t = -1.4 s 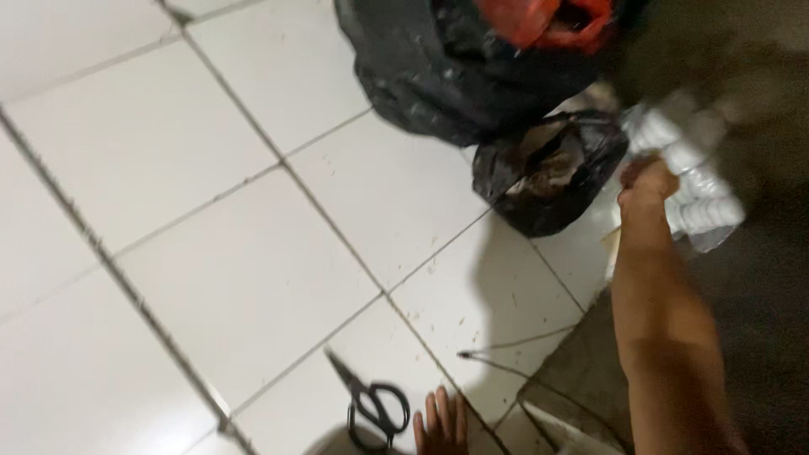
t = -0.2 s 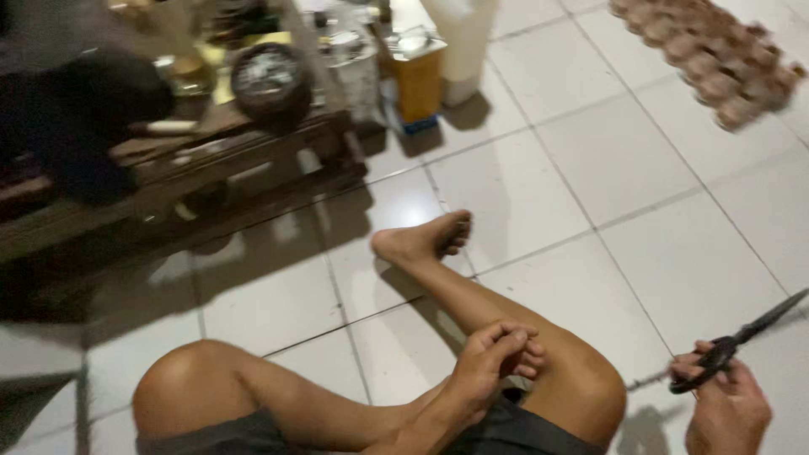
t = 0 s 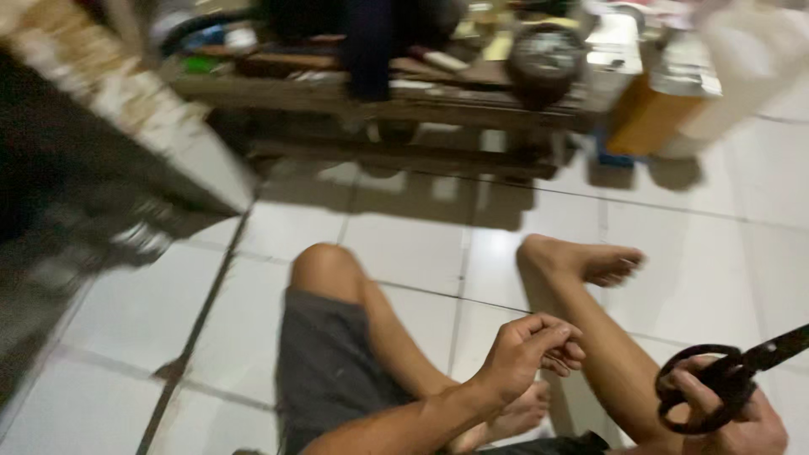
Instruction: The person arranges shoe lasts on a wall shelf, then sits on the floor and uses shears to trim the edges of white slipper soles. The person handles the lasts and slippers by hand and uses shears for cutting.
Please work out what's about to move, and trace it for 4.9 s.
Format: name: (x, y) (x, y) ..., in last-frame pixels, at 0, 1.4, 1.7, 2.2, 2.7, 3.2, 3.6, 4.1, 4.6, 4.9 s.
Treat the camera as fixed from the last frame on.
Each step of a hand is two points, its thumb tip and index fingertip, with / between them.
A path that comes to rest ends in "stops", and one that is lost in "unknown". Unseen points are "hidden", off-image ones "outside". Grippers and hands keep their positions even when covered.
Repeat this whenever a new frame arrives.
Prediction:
black shears: (733, 372) (451, 295) (468, 287) (513, 299) (513, 299) (513, 303) (504, 292) (496, 293) (485, 292) (485, 289)
stack of white slipper soles: hidden (4, 271) (4, 271) (31, 263) (41, 266) (73, 279) (210, 294) (261, 281) (261, 279) (247, 278)
left hand: (557, 330)/(570, 340) (299, 295)/(319, 296) (231, 292)/(251, 283) (36, 275)/(63, 280) (32, 258)/(57, 264) (61, 273)/(77, 272) (219, 314)/(230, 300) (270, 290)/(265, 276) (289, 295)/(247, 272) (257, 284)/(215, 264)
right hand: (672, 385)/(682, 369) (435, 300)/(439, 310) (426, 301)/(432, 310) (433, 313)/(420, 313) (429, 311)/(417, 314) (423, 314)/(419, 322) (485, 305)/(496, 308) (485, 314)/(500, 310) (474, 307)/(490, 302) (476, 304)/(491, 301)

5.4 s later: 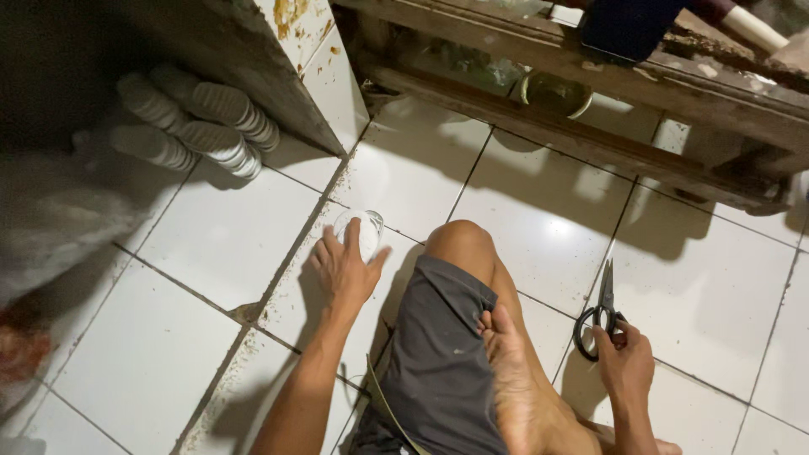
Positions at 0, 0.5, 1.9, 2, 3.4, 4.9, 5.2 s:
black shears: (603, 313) (601, 312) (602, 334) (600, 342) outside outside outside
small stack of white slipper soles: hidden (336, 229) (360, 323) stops
white slipper sole: hidden hidden (363, 283) (396, 281) (680, 413) (593, 434) (580, 430)
left hand: (384, 257)/(356, 218) (359, 246)/(326, 203) (372, 288)/(355, 246) (376, 268)/(372, 221) (636, 387)/(637, 336) (612, 375)/(599, 434) (604, 369)/(606, 433)
right hand: (596, 329)/(615, 325) (598, 326)/(617, 325) (587, 337)/(589, 341) (581, 337)/(580, 352) outside outside outside

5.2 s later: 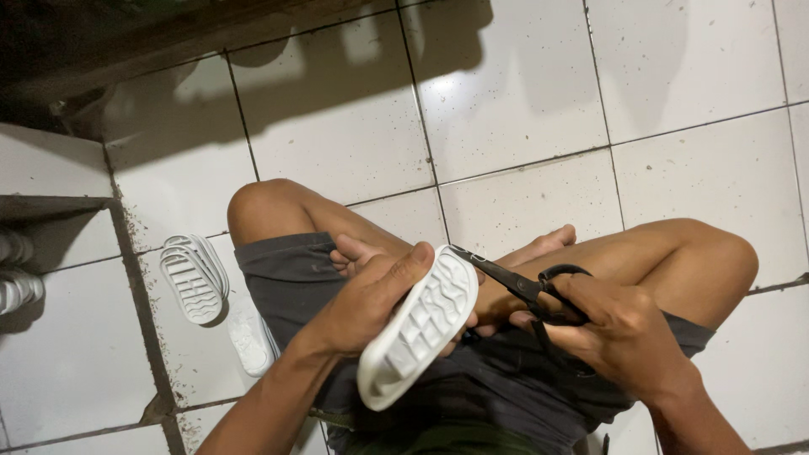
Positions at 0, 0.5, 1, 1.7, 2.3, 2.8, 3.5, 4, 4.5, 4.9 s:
black shears: (528, 291) (512, 296) (526, 294) (526, 294) (526, 294) (523, 294) (528, 265) (528, 299) (535, 313) (536, 309)
white slipper sole: (418, 326) (371, 361) (428, 312) (428, 312) (428, 312) (384, 327) (461, 325) (379, 259) (386, 287) (398, 269)
left hand: (418, 247)/(465, 295) (413, 328)/(387, 335) outside (376, 34)/outside (513, 250)/(511, 205) (406, 276)/(400, 249) (454, 299)/(459, 251) (444, 292)/(412, 213) (467, 329)/(427, 228) (455, 327)/(432, 244)
right hand: (532, 318)/(562, 309) (512, 322)/(531, 301) (668, 26)/outside (530, 138)/(537, 79) (740, 228)/(674, 160) (559, 313)/(563, 292) (487, 283)/(481, 277) (498, 319)/(500, 290) (508, 346)/(553, 310) (518, 342)/(559, 316)

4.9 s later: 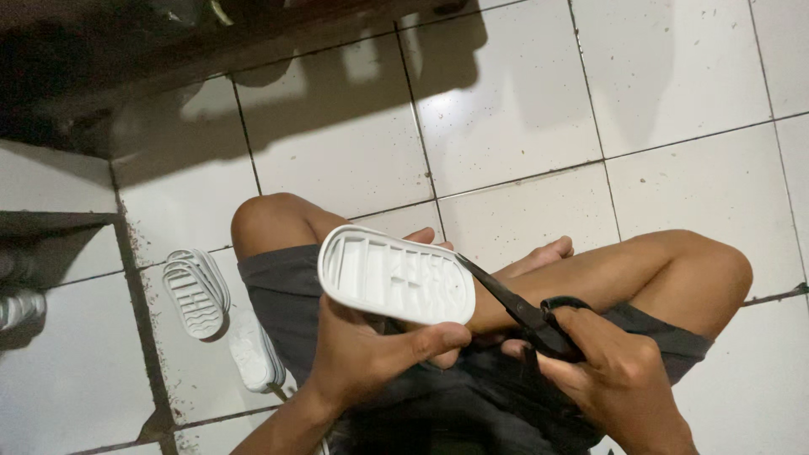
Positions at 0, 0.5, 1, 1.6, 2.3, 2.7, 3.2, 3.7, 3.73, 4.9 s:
black shears: (533, 318) (518, 328) (504, 310) (504, 309) (503, 308) (520, 316) (522, 265) (513, 319) (513, 319) (515, 326)
white slipper sole: (397, 278) (414, 288) (423, 292) (440, 299) (442, 348) (424, 377) (425, 339) (345, 249) (344, 257) (412, 291)
left hand: (454, 337)/(430, 256) (449, 366)/(439, 269) (420, 340)/(425, 227) (411, 298)/(407, 236) (397, 298)/(430, 264) (409, 287)/(445, 312) (469, 301)/(469, 280) (384, 274)/(383, 226) (388, 280)/(378, 228) (455, 355)/(432, 268)
right hand: (517, 353)/(556, 326) (502, 359)/(538, 332) (507, 340)/(528, 311) (512, 334)/(531, 311) (529, 332)/(543, 309) (545, 341)/(557, 317) (498, 305)/(488, 306) (504, 362)/(508, 315) (504, 367)/(513, 313) (509, 357)/(537, 330)

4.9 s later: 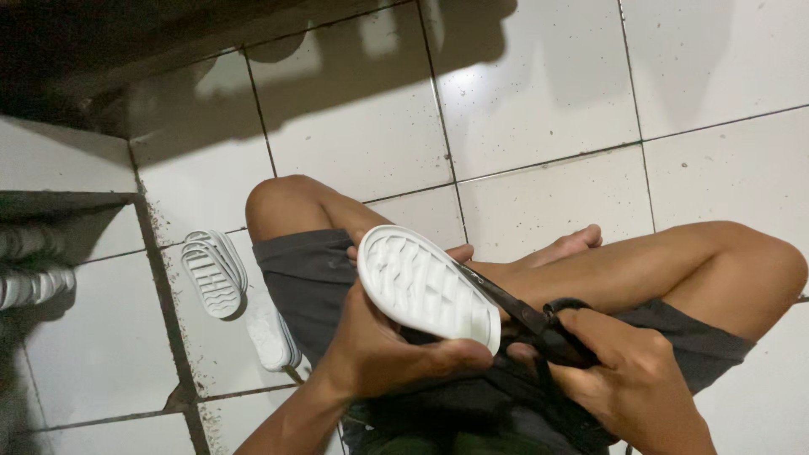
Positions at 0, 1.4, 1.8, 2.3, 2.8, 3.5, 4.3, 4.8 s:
black shears: (537, 325) (540, 182) (519, 219) (490, 255) (522, 315) (519, 290) (534, 275) (549, 283)
white slipper sole: (427, 288) (476, 160) (485, 105) stops
white slipper sole: hidden hidden hidden (410, 274) (399, 265) (447, 323) (486, 353) (478, 308)
left hand: (472, 356)/(449, 260) (274, 225)/(257, 203) (233, 281)/(190, 273) (358, 270)/(361, 209) (323, 253)/(342, 183) (400, 275)/(426, 226) (456, 316)/(466, 313) (431, 293)/(447, 258)
right hand: (528, 354)/(559, 327) (516, 201)/(505, 209) (504, 238)/(495, 237) (461, 288)/(451, 284) (502, 362)/(525, 312) (524, 318)/(533, 293) (497, 304)/(497, 279) (512, 321)/(502, 308)

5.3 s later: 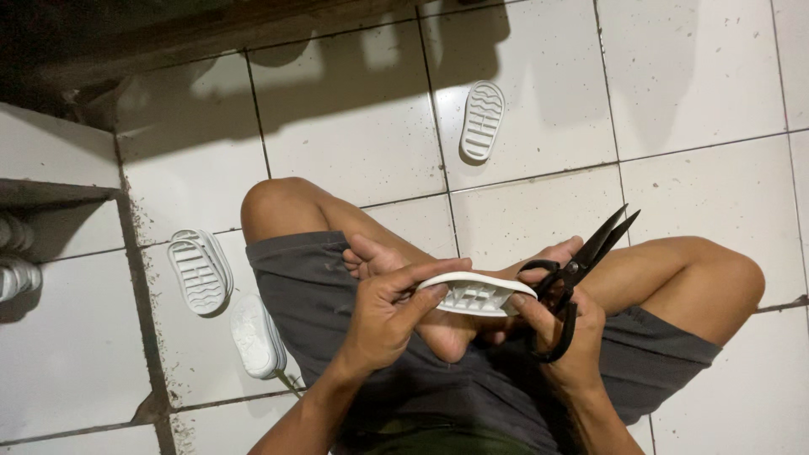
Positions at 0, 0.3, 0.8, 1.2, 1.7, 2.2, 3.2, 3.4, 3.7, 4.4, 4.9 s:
black shears: (566, 278) (563, 278) (516, 304) (519, 293) (525, 201) (508, 217) (499, 307) (499, 307) (500, 298) (512, 294) (522, 301)
white slipper sole: (477, 293) (478, 296) (454, 330) (424, 356) (480, 141) (480, 129) stops
white slipper sole: hidden hidden hidden hidden hidden (252, 319) (395, 262) (408, 258) (439, 282) (435, 336) (412, 351)
left hand: (441, 290)/(461, 266) (452, 315)/(471, 267) (397, 266)/(449, 260) (435, 272)/(481, 305) (268, 289)/(263, 273) (278, 325)/(253, 313) (344, 269)/(347, 189) (366, 267)/(368, 193) (402, 275)/(408, 211) (411, 289)/(447, 286) (417, 270)/(461, 314)
right hand: (518, 297)/(522, 280) (518, 298)/(517, 284) (508, 339)/(527, 289) (497, 329)/(491, 308) (504, 199)/(494, 201) (487, 219)/(478, 228) (483, 350)/(508, 318) (482, 346)/(502, 318) (501, 329)/(514, 301) (527, 324)/(538, 300) (531, 336)/(557, 315)

